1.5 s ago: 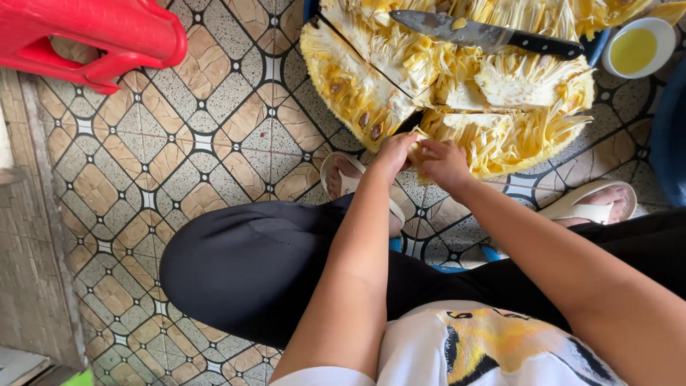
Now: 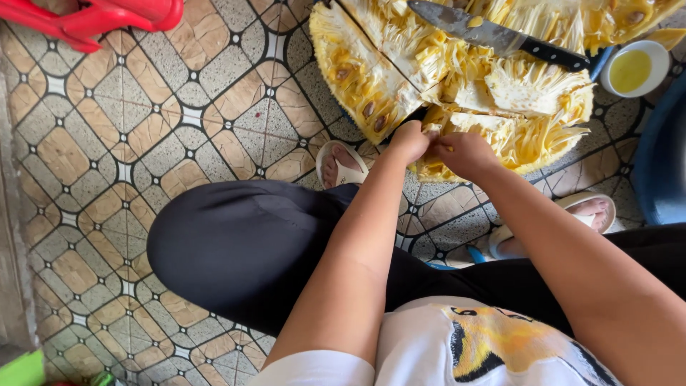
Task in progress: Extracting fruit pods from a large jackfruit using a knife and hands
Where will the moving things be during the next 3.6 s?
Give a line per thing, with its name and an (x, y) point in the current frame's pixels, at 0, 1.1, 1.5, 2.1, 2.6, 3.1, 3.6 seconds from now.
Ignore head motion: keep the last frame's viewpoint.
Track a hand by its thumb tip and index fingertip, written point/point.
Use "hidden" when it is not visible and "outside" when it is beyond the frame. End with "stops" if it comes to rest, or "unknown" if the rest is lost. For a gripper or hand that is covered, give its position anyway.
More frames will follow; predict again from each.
cut jackfruit wedge: (499, 142) (495, 142) (496, 141) (491, 147) (509, 148) (511, 152) (549, 179)
yellow jackfruit pod: hidden hidden hidden (502, 150) (499, 146) (497, 142) (599, 106)
left hand: (440, 135)/(422, 128) (430, 144)/(422, 133) (427, 143)/(420, 136) (437, 143)/(432, 139) (451, 142)/(439, 139) (461, 152)/(439, 124) (614, 120)/(580, 86)
right hand: (436, 148)/(439, 146) (433, 171)/(442, 163) (437, 170)/(430, 152) (499, 134)/(505, 117) (478, 160)/(471, 148) (487, 162)/(483, 153) (617, 95)/(621, 69)

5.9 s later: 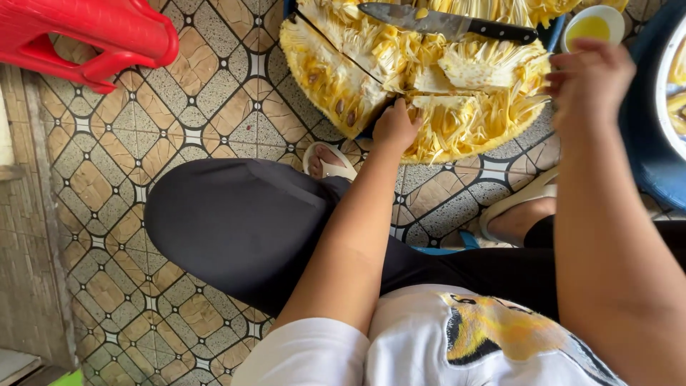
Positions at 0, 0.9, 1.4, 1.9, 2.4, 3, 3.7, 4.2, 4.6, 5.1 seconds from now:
yellow jackfruit pod: hidden hidden hidden (405, 117) (405, 121) (410, 120) (434, 123) hidden hidden hidden
left hand: (419, 119)/(407, 113) (405, 120)/(402, 120) (398, 131)/(400, 117) (405, 131)/(405, 113) (405, 126)/(407, 114) (407, 122)/(410, 114) (416, 121)/(405, 119) (401, 116)/(399, 122) (402, 132)/(393, 134) (389, 124)/(385, 128)
right hand: (571, 68)/(582, 45) (415, 145)/(420, 142) (422, 126)/(418, 114) (412, 125)/(415, 121) (411, 123)/(409, 113) (422, 123)/(416, 124) (439, 136)/(444, 132) (444, 133)/(450, 130) (451, 138)/(453, 138) (500, 104)/(501, 101)

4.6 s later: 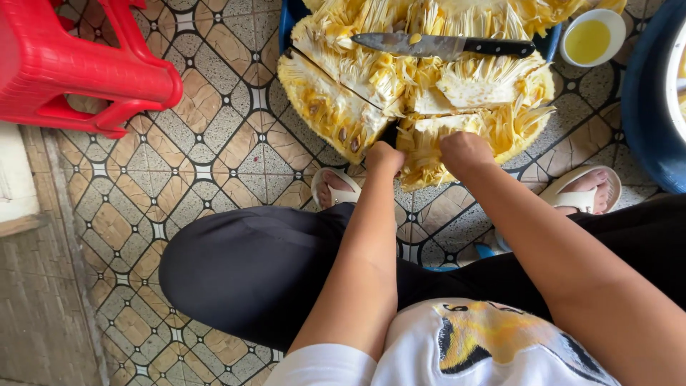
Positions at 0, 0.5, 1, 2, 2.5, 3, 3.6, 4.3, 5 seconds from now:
yellow jackfruit pod: hidden hidden (440, 119) (470, 110) (491, 114) (574, 105) hidden hidden hidden
left hand: (401, 157)/(393, 159) (388, 152)/(384, 154) (443, 90)/(448, 97) (473, 79)/(482, 101) (494, 102)/(482, 77) (508, 97)/(493, 71) (426, 132)/(406, 106) (433, 136)/(428, 124) (441, 132)/(427, 121)
right hand: (451, 156)/(454, 156) (497, 121)/(498, 119) (565, 53)/(581, 44) (542, 80)/(537, 72) (503, 84)/(491, 79) (574, 84)/(579, 85) outside (492, 58)/(479, 55) (469, 61)/(476, 52)

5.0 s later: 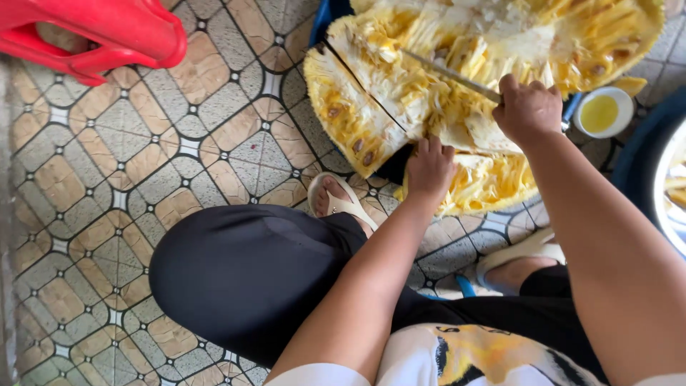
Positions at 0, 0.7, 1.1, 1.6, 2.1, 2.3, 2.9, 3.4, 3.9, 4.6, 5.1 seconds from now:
black-handled kitchen knife: (480, 90) (521, 229) (508, 224) (500, 228) (493, 223) (486, 220) (472, 221) (458, 219) (452, 206) (465, 216) (459, 218)
cut jackfruit wedge: (477, 180) (486, 187) (487, 190) (492, 188) (495, 192) (496, 192) (492, 191) (491, 188) (491, 184) (499, 196) (498, 194)
left hand: (456, 166)/(444, 151) (440, 165)/(448, 151) (441, 170)/(448, 153) (441, 171)/(443, 157) (441, 166)/(438, 161) (435, 171)/(436, 166) (431, 167)/(425, 154) (427, 157)/(421, 153) (423, 157)/(420, 155) (450, 169)/(422, 165) (430, 166)/(418, 172)
right hand: (500, 106)/(508, 99) (526, 248)/(519, 212) (511, 242)/(508, 209) (504, 252)/(501, 219) (509, 230)/(507, 239) (501, 230)/(501, 241) (490, 228)/(484, 238) (469, 226)/(465, 235) (458, 214)/(460, 221) (476, 226)/(482, 233) (476, 234)/(478, 238)

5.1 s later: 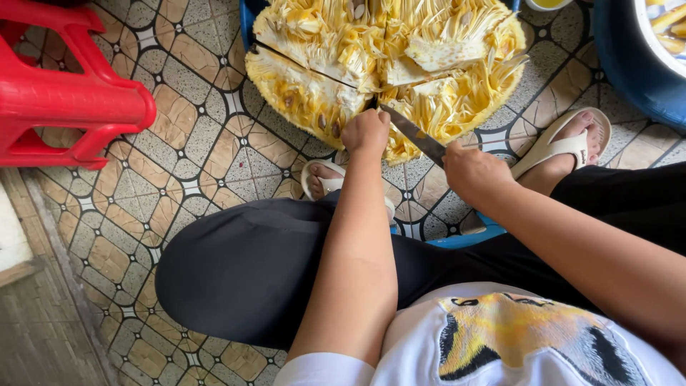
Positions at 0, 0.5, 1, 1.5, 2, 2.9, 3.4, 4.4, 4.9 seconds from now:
black-handled kitchen knife: (437, 152) (419, 156) (495, 111) (505, 65) (417, 15) (426, 5) stops
left hand: (383, 113)/(379, 125) (388, 121)/(383, 127) (370, 86)/(365, 89) (399, 103)/(390, 101) (388, 110)/(388, 100) (380, 114)/(382, 101) (392, 155)/(370, 141) (381, 149)/(376, 141) (382, 146)/(378, 140)
right hand: (452, 159)/(458, 162) (437, 167)/(437, 160) (502, 114)/(508, 134) (506, 85)/(518, 81) (437, 36)/(429, 15) (412, 127)/(415, 125) (403, 126)/(404, 130) (409, 137)/(411, 135) (425, 147)/(421, 142)

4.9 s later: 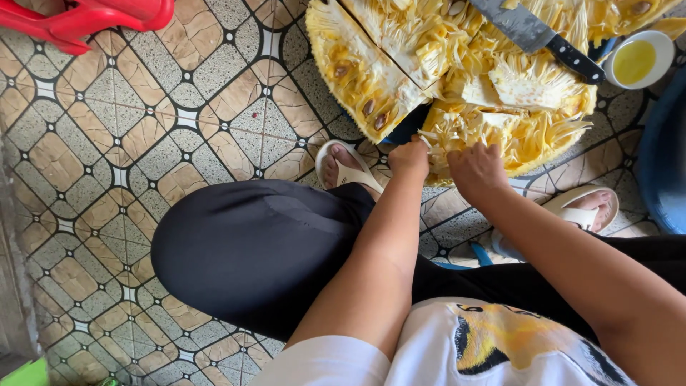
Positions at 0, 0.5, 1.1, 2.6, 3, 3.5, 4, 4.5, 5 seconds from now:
cut jackfruit wedge: (504, 139) (505, 142) (502, 140) (592, 211) (592, 211) (592, 211) (535, 162) (518, 153) (530, 149)
yellow jackfruit pod: hidden hidden hidden (606, 126) (561, 90) (566, 85) hidden hidden hidden
pale jackfruit fiber strands: hidden hidden hidden (660, 110) (663, 131) hidden hidden hidden hidden
left hand: (417, 154)/(413, 145) (417, 152)/(414, 145) (420, 155)/(416, 146) (631, 123)/(621, 113) (591, 76)/(579, 79) (573, 124)/(562, 87) (461, 101)/(463, 111) (444, 146)/(436, 133) (460, 111)/(452, 114)
right hand: (463, 173)/(460, 166) (452, 148)/(452, 157) (466, 169)/(467, 164) (676, 122)/(658, 106) outside (588, 95)/(588, 76) outside (480, 178)/(471, 166) (475, 150)/(468, 131)

